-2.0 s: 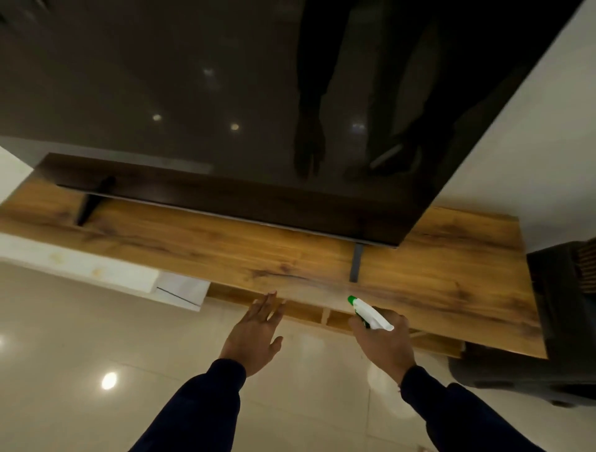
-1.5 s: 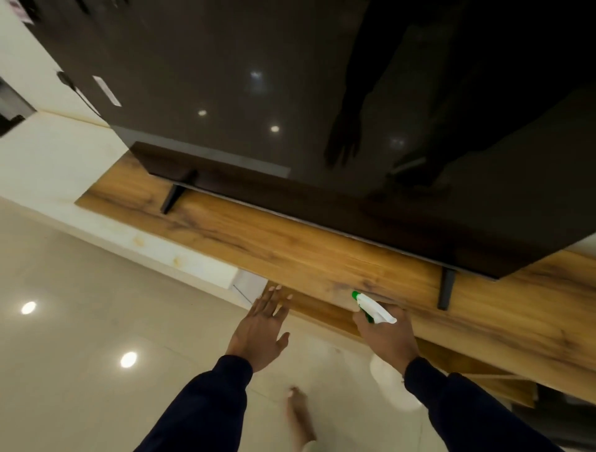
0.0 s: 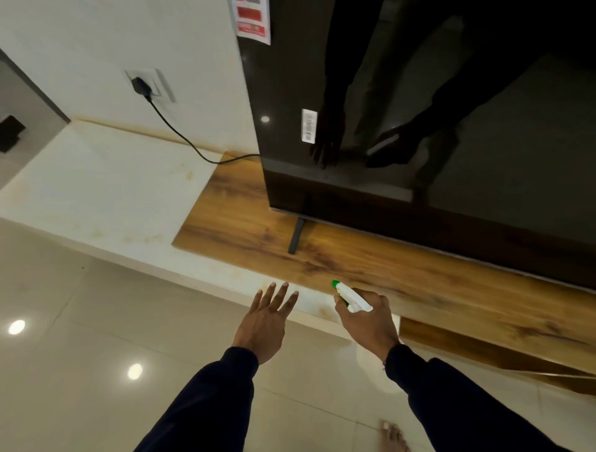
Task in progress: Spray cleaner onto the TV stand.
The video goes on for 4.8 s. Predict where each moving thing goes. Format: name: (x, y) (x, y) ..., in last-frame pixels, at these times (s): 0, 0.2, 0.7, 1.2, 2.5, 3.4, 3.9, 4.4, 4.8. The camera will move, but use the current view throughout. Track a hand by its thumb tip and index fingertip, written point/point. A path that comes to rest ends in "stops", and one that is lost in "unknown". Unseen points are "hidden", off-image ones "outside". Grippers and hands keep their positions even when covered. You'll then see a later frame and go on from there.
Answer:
white spray bottle with green nozzle: (358, 303) (314, 291) (242, 260) (221, 240) (119, 186) (36, 171) (21, 202) (54, 230) (106, 252)
left hand: (278, 318)/(293, 285) (233, 309)/(249, 276) (169, 281)/(186, 251) (145, 278)/(167, 246) (71, 213)/(92, 195) (4, 211)/(15, 201) (6, 224)/(11, 198) (22, 217)/(33, 193) (89, 246)/(111, 207)
right hand: (338, 299)/(340, 307) (296, 287)/(300, 300) (230, 257)/(234, 268) (206, 236)/(208, 249) (115, 182)/(107, 185) (28, 171)/(26, 177) (15, 203)/(15, 210) (49, 228)/(47, 235) (99, 252)/(94, 259)

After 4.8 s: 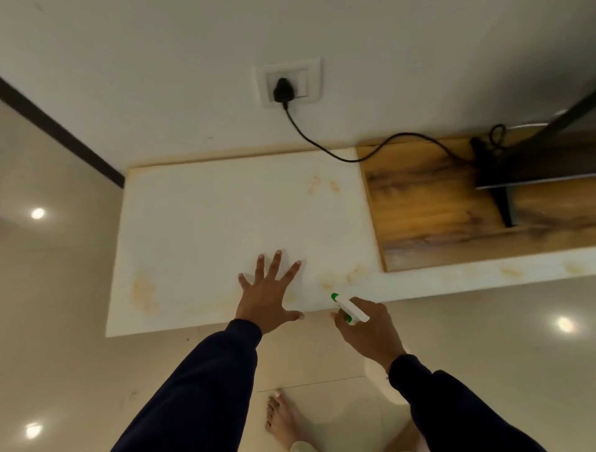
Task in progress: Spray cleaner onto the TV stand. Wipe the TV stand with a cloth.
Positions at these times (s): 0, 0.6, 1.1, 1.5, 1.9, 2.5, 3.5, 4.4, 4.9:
white spray bottle with green nozzle: (355, 313) (474, 311) (557, 311) outside outside outside outside outside outside
left hand: (304, 315)/(297, 260) (399, 308)/(390, 252) (453, 291)/(443, 251) (449, 293)/(432, 253) (494, 275)/(472, 252) outside outside outside outside
right hand: (337, 316)/(353, 327) (475, 311)/(494, 327) (579, 310)/outside outside outside outside outside outside outside

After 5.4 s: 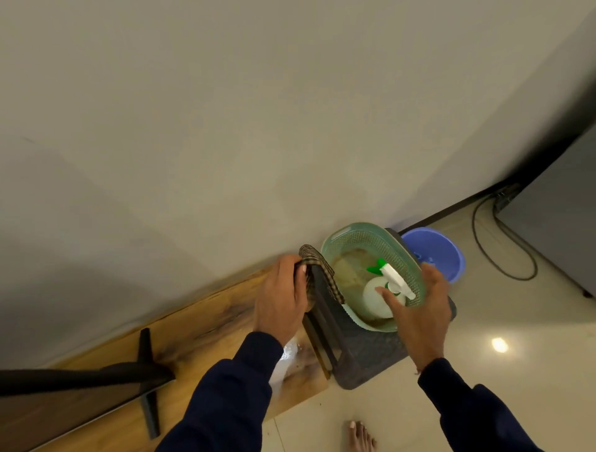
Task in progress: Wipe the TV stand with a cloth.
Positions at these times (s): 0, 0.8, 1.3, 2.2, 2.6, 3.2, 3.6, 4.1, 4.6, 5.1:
brown and black checked cloth: (317, 272) (262, 385) (250, 419) outside (266, 368) (261, 314) (224, 326) (226, 406) (256, 320) (291, 379)
left hand: (300, 267)/(301, 265) (237, 415)/(233, 388) (229, 446)/(238, 418) outside (214, 361)/(206, 339) (221, 366)/(200, 339) (182, 421)/(168, 392) (175, 425)/(169, 399) (219, 385)/(197, 357) (227, 377)/(207, 349)
right hand: (380, 290)/(420, 266) (240, 383)/(247, 381) (251, 419)/(235, 413) (309, 426)/(303, 426) (253, 362)/(259, 341) (233, 310)/(240, 285) (185, 331)/(193, 303) outside/(169, 420) (224, 330)/(218, 307) (267, 387)/(272, 353)

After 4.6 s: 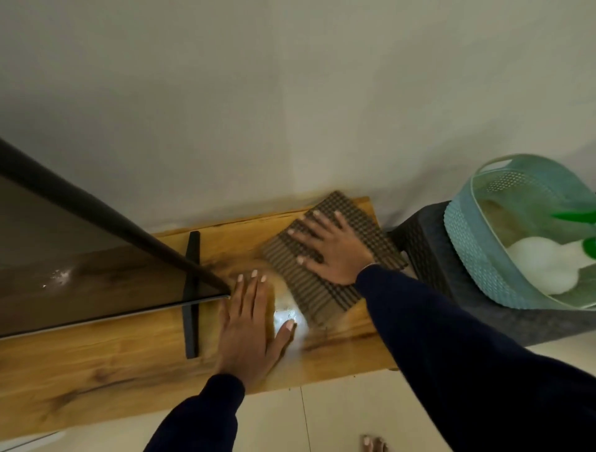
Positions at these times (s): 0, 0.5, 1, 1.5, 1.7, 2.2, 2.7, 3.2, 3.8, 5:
brown and black checked cloth: (331, 258) (374, 337) (341, 237) (265, 267) (270, 303) (295, 318) (317, 274) (319, 316) (361, 350) (285, 338)
left hand: (290, 318)/(263, 278) (297, 312)/(273, 274) (297, 311)/(271, 271) (257, 334)/(243, 294) (247, 335)/(241, 300) (251, 337)/(250, 321) (256, 320)/(248, 294) (273, 325)/(262, 294) (291, 336)/(264, 295) (249, 344)/(239, 330)
right hand: (299, 256)/(292, 228) (348, 338)/(356, 300) (322, 225)/(330, 203) (218, 280)/(219, 241) (215, 321)/(222, 280) (263, 340)/(241, 327) (282, 262)/(309, 235) (307, 345)/(274, 314) (322, 365)/(338, 316) (263, 380)/(241, 354)

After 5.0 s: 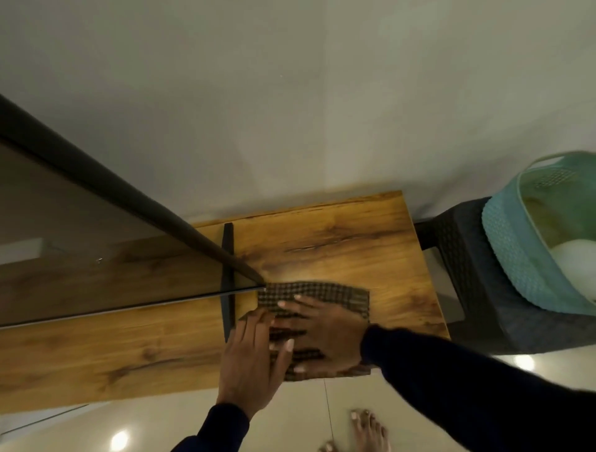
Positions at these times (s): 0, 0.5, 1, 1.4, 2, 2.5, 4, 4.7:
brown and black checked cloth: (317, 328) (360, 246) (331, 313) (273, 351) (187, 361) (132, 350) (14, 398) (155, 348)
left hand: (287, 335)/(275, 321) (321, 345)/(297, 296) (271, 408)/(232, 334) outside/(150, 379) (98, 424)/(88, 363) (70, 391)/(61, 336) outside (31, 396)/(39, 341)
right hand: (296, 366)/(275, 341) (338, 236)/(344, 208) (296, 311)/(315, 278) (246, 346)/(253, 314) (164, 344)/(183, 310) (98, 328)/(128, 300) outside (142, 330)/(183, 310)

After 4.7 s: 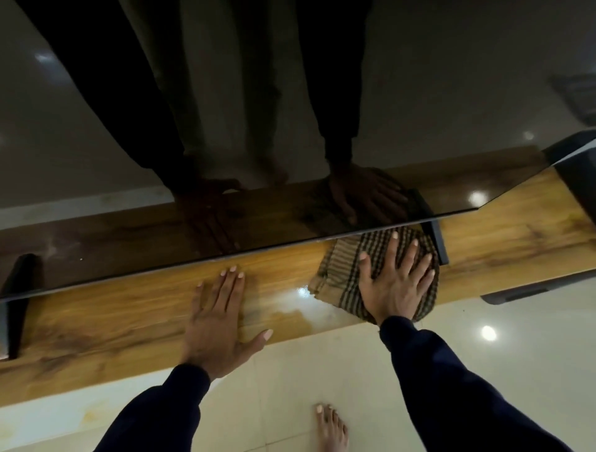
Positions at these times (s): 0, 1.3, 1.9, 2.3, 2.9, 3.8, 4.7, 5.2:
brown and black checked cloth: (374, 275) (142, 348) (368, 266) (327, 289) (126, 334) (336, 281) (86, 364) (27, 399)
left hand: (270, 327)/(241, 279) (75, 375)/(59, 326) (201, 317)/(174, 271) (194, 327)/(165, 276) (94, 359)/(67, 314) (176, 356)/(132, 317) outside outside
right hand: (366, 256)/(395, 238) (119, 355)/(107, 325) (361, 242)/(382, 224) (299, 282)/(331, 258) (90, 375)/(77, 321) (323, 282)/(334, 250) (60, 390)/(66, 350) (5, 422)/(19, 383)

